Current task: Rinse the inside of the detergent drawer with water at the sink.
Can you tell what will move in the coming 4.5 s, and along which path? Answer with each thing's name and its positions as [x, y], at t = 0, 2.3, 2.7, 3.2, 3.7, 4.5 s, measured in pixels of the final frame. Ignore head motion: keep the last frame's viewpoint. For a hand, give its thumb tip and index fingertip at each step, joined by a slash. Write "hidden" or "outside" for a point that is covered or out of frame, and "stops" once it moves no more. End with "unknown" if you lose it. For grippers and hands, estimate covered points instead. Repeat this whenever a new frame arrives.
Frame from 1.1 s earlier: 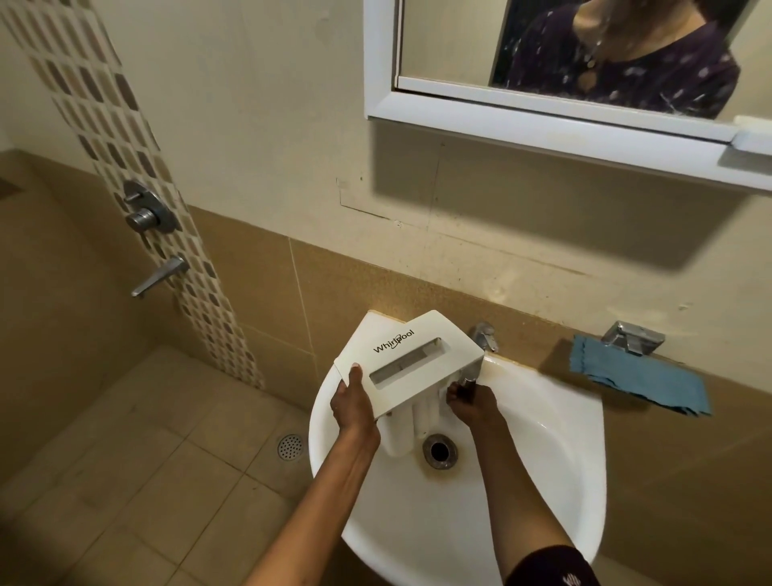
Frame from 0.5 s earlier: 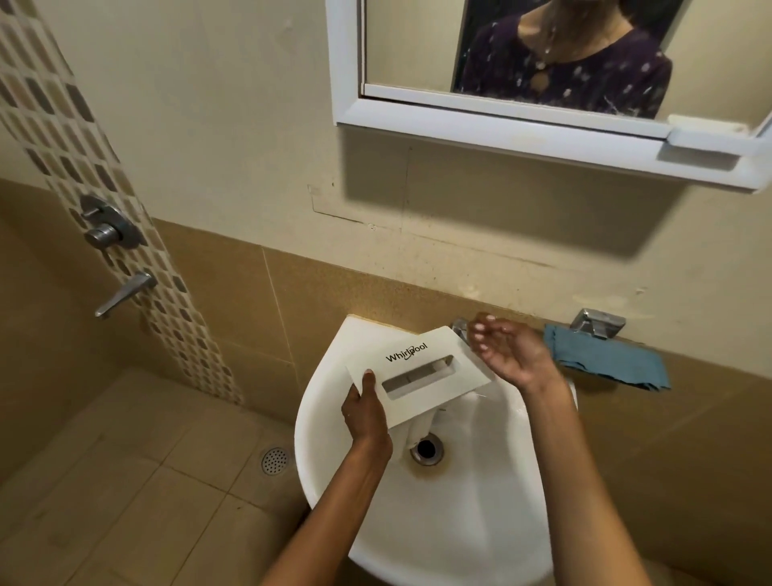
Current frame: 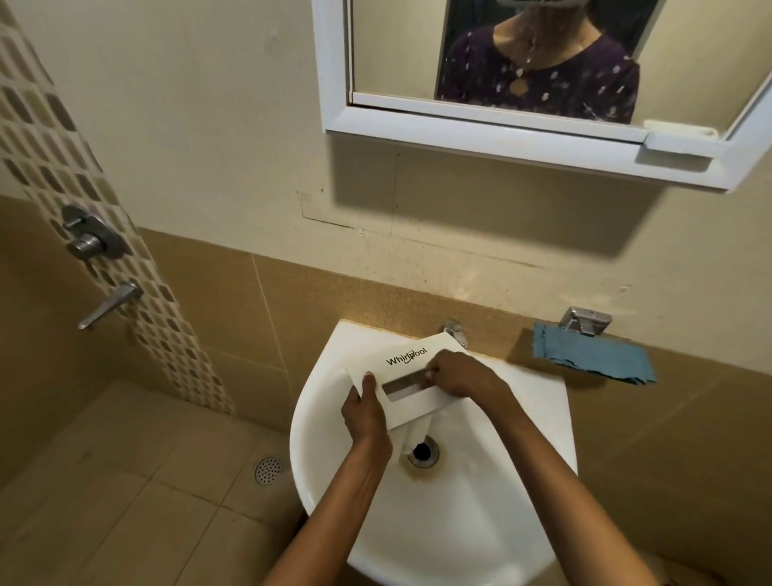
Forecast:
white Whirlpool detergent drawer: [410, 389] [382, 381] [399, 390] [423, 404] [402, 407] [384, 363]
left hand: [370, 374]/[372, 373] [330, 372]/[333, 372] [347, 370]/[351, 372] [370, 369]/[374, 369] [343, 342]/[328, 383] [357, 389]/[350, 415]
right hand: [425, 375]/[422, 378] [423, 390]/[430, 392] [491, 351]/[501, 348] [449, 350]/[459, 364] [450, 339]/[435, 379] [403, 366]/[417, 361]

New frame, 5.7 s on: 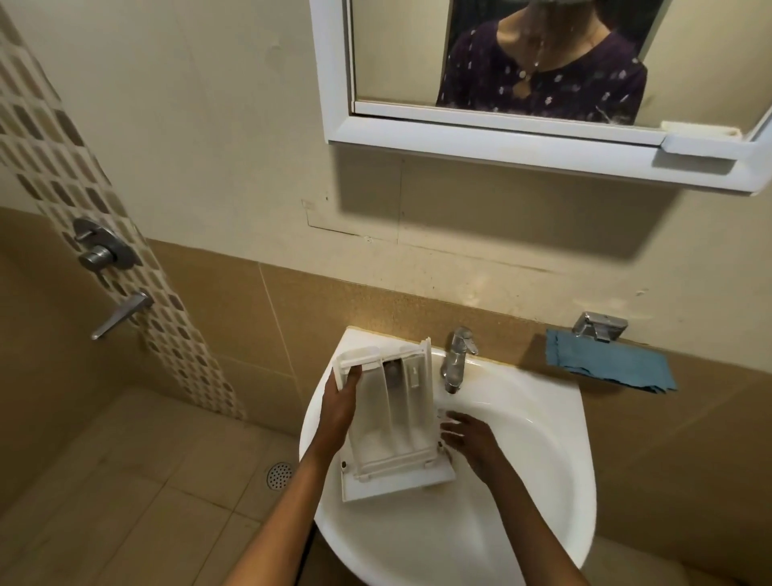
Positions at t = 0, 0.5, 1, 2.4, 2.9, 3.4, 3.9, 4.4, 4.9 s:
white Whirlpool detergent drawer: [392, 423] [398, 429] [404, 435] [418, 463] [408, 445] [403, 440] [407, 434] [420, 440] [419, 441]

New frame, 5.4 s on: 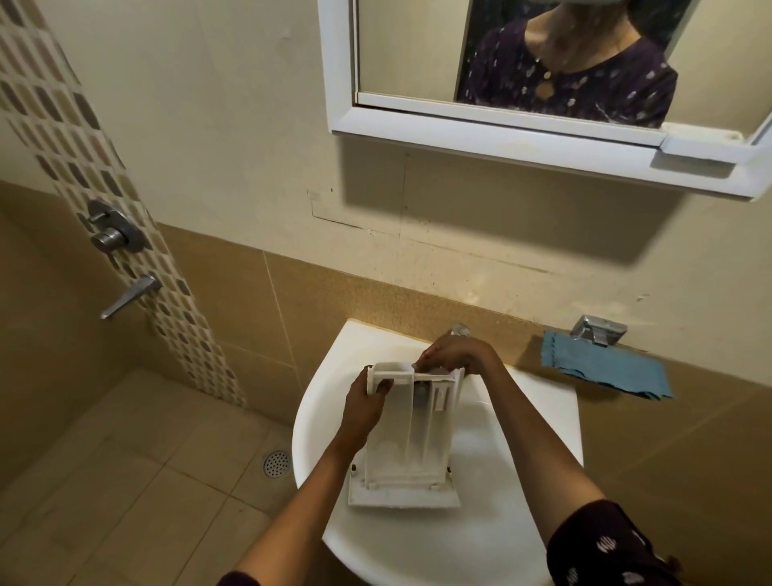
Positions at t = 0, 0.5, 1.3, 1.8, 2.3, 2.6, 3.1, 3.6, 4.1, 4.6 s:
white Whirlpool detergent drawer: [408, 435] [405, 420] [403, 421] [409, 439] [413, 449] stops
left hand: [392, 377]/[391, 366] [376, 364]/[369, 351] [377, 365]/[374, 352] [398, 375]/[401, 366] [411, 380]/[412, 370] [411, 383]/[411, 370] [410, 386]/[411, 373] [411, 384]/[411, 372] [413, 380]/[413, 368] [406, 398]/[404, 393]
right hand: [412, 367]/[417, 369] [451, 380]/[443, 377] [430, 400]/[431, 398] [472, 355]/[468, 348] [458, 390]/[457, 392] [459, 397]/[456, 396] [464, 400]/[459, 406] [469, 401]/[455, 406] [468, 397]/[459, 405] [437, 425]/[445, 381]

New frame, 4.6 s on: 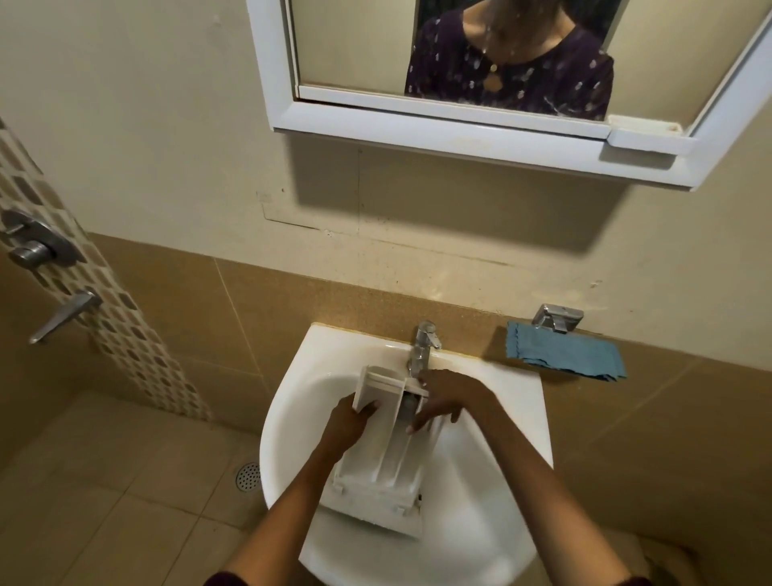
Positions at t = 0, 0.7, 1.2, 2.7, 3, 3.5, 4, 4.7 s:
white Whirlpool detergent drawer: [384, 453] [394, 419] [408, 386] [391, 413] [390, 421] [388, 431] [390, 424] [386, 429]
left hand: [376, 402]/[373, 397] [344, 331]/[293, 329] [361, 355]/[349, 348] [341, 403]/[341, 419] [339, 410]/[328, 423] [343, 402]/[344, 419] [346, 389]/[345, 404] [344, 392]/[349, 409]
right hand: [409, 427]/[415, 380] [445, 434]/[446, 403] [436, 427]/[439, 420] [433, 381]/[433, 384] [436, 395]/[421, 394] [419, 398]/[408, 389] [424, 398]/[417, 392] [417, 398]/[410, 397]

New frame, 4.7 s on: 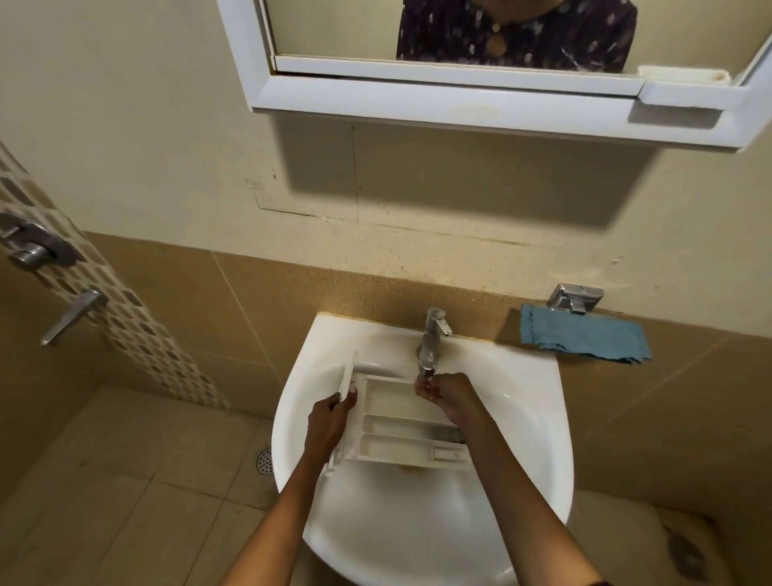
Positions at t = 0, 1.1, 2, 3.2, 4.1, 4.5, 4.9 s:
white Whirlpool detergent drawer: [398, 420] [399, 417] [385, 409] [387, 326] [369, 346] [371, 349] [322, 374]
left hand: [353, 385]/[359, 401] [354, 379]/[355, 399] [360, 366]/[341, 366] [412, 340]/[394, 256] [394, 356]/[364, 311] [396, 355]/[364, 315] [321, 343]/[295, 310]
right hand: [428, 387]/[421, 386] [437, 321]/[441, 333] [418, 317]/[437, 340] [452, 258]/[447, 255] [418, 280]/[419, 283] [413, 283]/[415, 286] [422, 250]/[407, 272]

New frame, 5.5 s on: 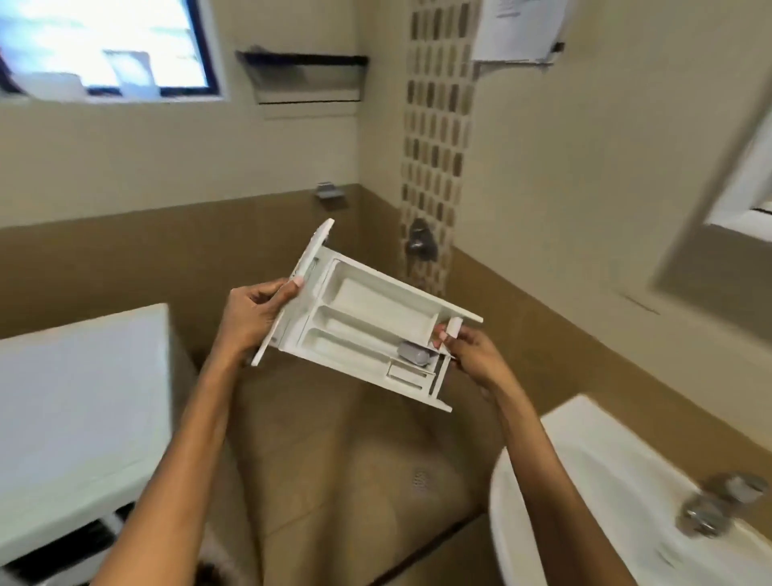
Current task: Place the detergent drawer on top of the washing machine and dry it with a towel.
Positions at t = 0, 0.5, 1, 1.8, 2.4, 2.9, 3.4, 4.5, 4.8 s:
white Whirlpool detergent drawer: [362, 321] outside outside outside outside outside hidden hidden hidden
left hand: [300, 284]/[304, 273] outside outside outside outside outside [342, 404]/[343, 427] outside outside
right hand: [442, 339]/[431, 338] [105, 349]/[108, 351] outside outside outside [38, 341]/[44, 334] [390, 423]/[389, 405] outside outside

